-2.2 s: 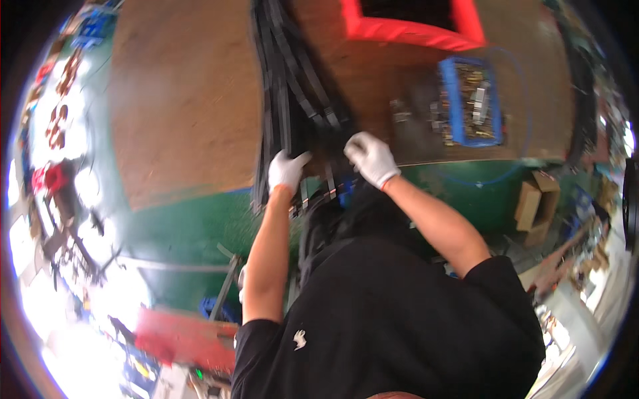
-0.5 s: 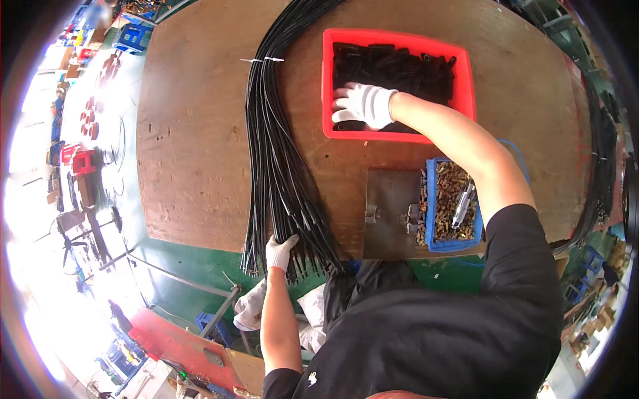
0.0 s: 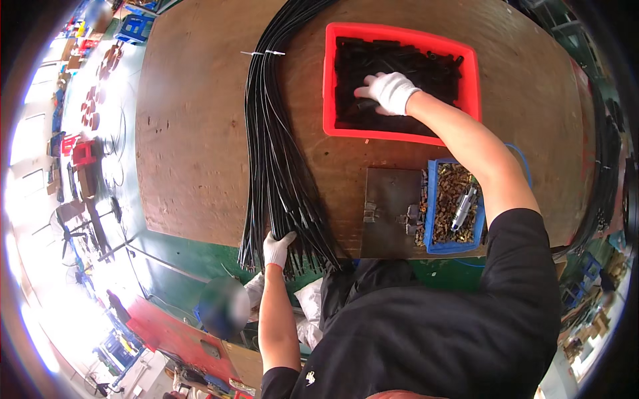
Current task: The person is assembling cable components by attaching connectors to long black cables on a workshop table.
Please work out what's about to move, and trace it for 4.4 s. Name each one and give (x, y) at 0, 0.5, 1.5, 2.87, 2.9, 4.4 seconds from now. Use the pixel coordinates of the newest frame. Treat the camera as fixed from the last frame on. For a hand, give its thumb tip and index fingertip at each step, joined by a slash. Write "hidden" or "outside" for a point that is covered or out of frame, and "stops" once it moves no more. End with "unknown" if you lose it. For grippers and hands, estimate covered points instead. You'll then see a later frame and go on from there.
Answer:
bundle of long black cables: (272, 150) (275, 148) (278, 149) (271, 170) (271, 172) (277, 185)
handful of black rubber sleeves: (369, 102) (399, 66) (441, 86) (323, 221) (323, 223) (330, 288)
left hand: (296, 233)/(289, 229) (297, 233)/(290, 229) (297, 230)/(291, 226) (303, 238)/(305, 229) (302, 238)/(305, 230) (300, 238)/(302, 237)
right hand: (382, 109)/(360, 94) (398, 80)/(392, 62) (429, 76)/(434, 79) (312, 223)/(319, 214) (312, 225)/(317, 216) (325, 300)/(328, 287)

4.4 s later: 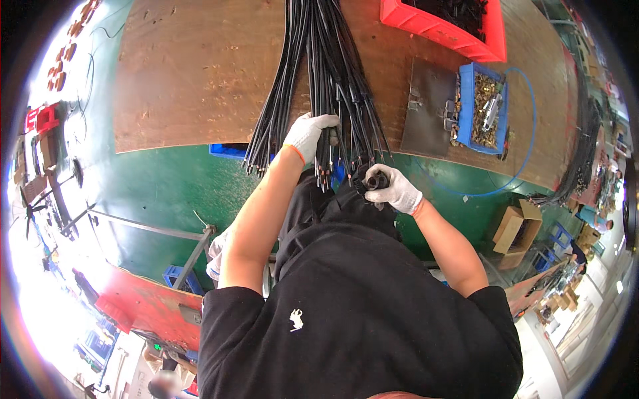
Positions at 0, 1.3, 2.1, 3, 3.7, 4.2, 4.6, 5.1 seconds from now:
handful of black rubber sleeves: (375, 182) (350, 103) (347, 112) (367, 164) (363, 168) (342, 72) (342, 127) (351, 114)
left hand: (339, 119)/(338, 121) (321, 115)/(324, 122) (327, 116)/(329, 120) (332, 123)/(335, 118) (341, 123)/(339, 123) (322, 117)/(327, 121) (337, 116)/(338, 120) (330, 116)/(338, 120)
right hand: (370, 197)/(371, 182) (337, 110)/(341, 102) (340, 116)/(341, 110) (360, 175)/(359, 165) (356, 178)/(355, 174) (326, 82)/(341, 78) (342, 135)/(349, 121) (345, 119)/(344, 117)

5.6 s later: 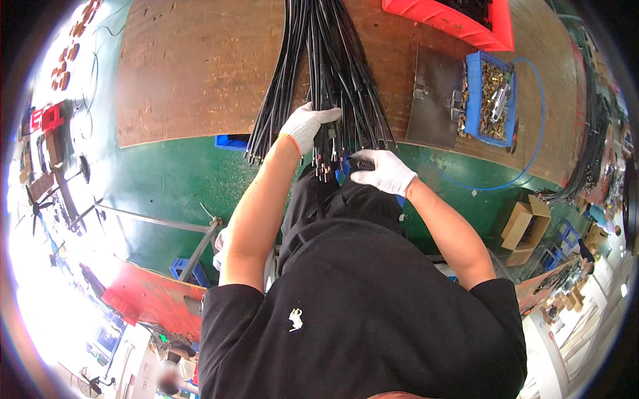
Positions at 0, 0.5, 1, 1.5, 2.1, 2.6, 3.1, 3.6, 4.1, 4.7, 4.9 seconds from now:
handful of black rubber sleeves: (361, 166) (361, 175) (340, 96) (359, 97) (364, 102) (362, 139) (371, 181) (359, 147) (336, 80) (348, 119) (354, 139)
left hand: (342, 111)/(339, 108) (344, 114)/(340, 111) (320, 106)/(325, 111) (331, 111)/(332, 111) (346, 113)/(344, 111) (342, 116)/(341, 110) (342, 120)/(341, 116) (337, 115)/(336, 116) (324, 111)/(326, 116) (323, 117)/(328, 115) (325, 117)/(327, 115)
right hand: (356, 177)/(355, 157) (356, 188)/(354, 172) (332, 103)/(340, 102) (352, 82)/(351, 79) (355, 92)/(360, 93) (349, 149)/(348, 143) (366, 195)/(365, 175) (349, 154)/(354, 146) (328, 67)/(337, 67) (340, 124)/(338, 117) (346, 145)/(347, 135)

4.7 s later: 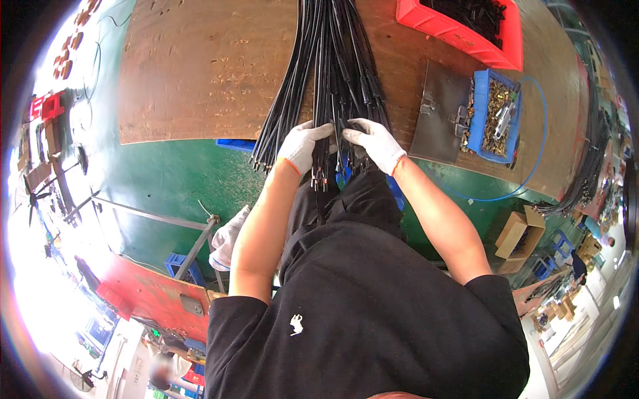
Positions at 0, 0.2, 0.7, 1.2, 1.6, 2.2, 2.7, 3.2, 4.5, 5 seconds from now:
bundle of long black cables: (332, 58) (331, 60) (330, 66) (328, 57) (332, 49) (327, 54) (330, 55) (326, 51) (323, 20) (320, 22)
handful of black rubber sleeves: (355, 130) (360, 150) (363, 186) (356, 171) (339, 83) (353, 166) (352, 173) hidden hidden hidden
left hand: (331, 126)/(335, 124) (333, 127)/(335, 124) (342, 128)/(342, 125) (344, 129)/(342, 127) (321, 118)/(322, 127) (335, 127)/(335, 128) (344, 125)/(341, 127) (315, 114)/(318, 126) (329, 116)/(330, 131) (330, 117)/(331, 129)
right hand: (347, 135)/(345, 127) (352, 156)/(353, 145) (359, 196)/(359, 179) (351, 175)/(350, 169) (330, 88)/(335, 87) (349, 176)/(345, 163) (348, 183)/(348, 171) (329, 81)/(343, 76) (444, 31)/outside (430, 13)/outside

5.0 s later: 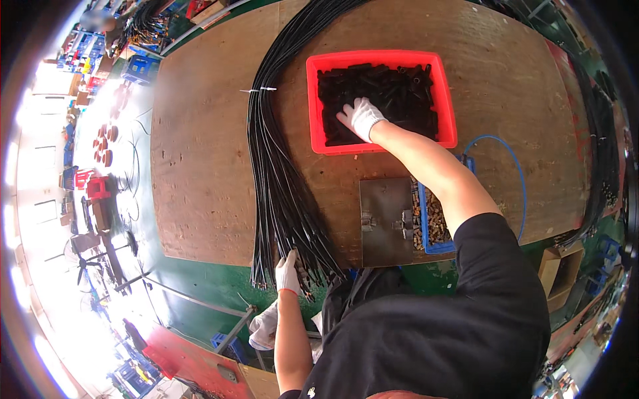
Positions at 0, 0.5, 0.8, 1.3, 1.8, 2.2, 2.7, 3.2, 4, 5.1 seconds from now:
bundle of long black cables: (273, 175) (271, 175) (270, 174) (273, 176) (272, 179) (275, 182) (277, 194) (277, 198) (272, 207) (266, 203)
handful of black rubber sleeves: hidden hidden (350, 123) (378, 100) (383, 107) (360, 176) (326, 260) (323, 272) (329, 293) (295, 226)
left hand: (295, 251)/(298, 259) (295, 251)/(298, 259) (297, 250)/(300, 258) (297, 250)/(301, 257) (296, 250)/(300, 256) (289, 252)/(294, 255) (286, 254)/(289, 257) (291, 254)/(295, 254) (293, 254)/(296, 257) (274, 254)/(282, 260)
right hand: (360, 123)/(347, 113) (364, 126)/(345, 115) (363, 128)/(347, 116) (373, 111)/(372, 96) (376, 110)/(377, 104) (356, 183)/(350, 166) (321, 271)/(320, 256) (317, 282)/(318, 265) (326, 307)/(323, 286) (288, 237)/(297, 227)

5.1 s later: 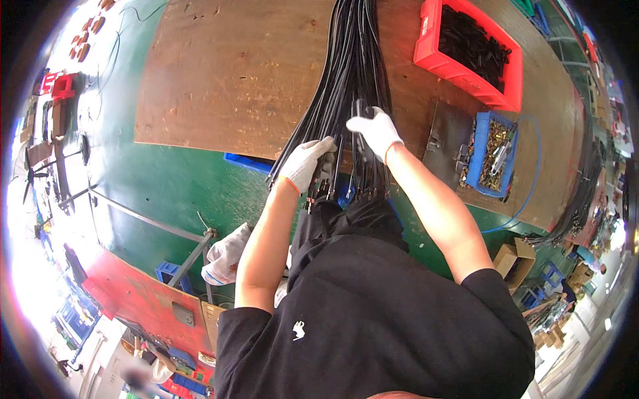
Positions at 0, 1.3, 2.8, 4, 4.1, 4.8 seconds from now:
handful of black rubber sleeves: (363, 116) (367, 125) (385, 201) (379, 117) (385, 125) (375, 137)
left hand: (333, 139)/(336, 151) (350, 130)/(355, 148) (369, 151)/(365, 149) (341, 140)/(341, 151) (343, 140)/(344, 151) (352, 134)/(361, 144)
right hand: (353, 125)/(360, 119) (354, 132)/(361, 122) (372, 211)/(369, 198) (364, 97)/(368, 105) (372, 101)/(372, 112) (363, 136)/(368, 132)

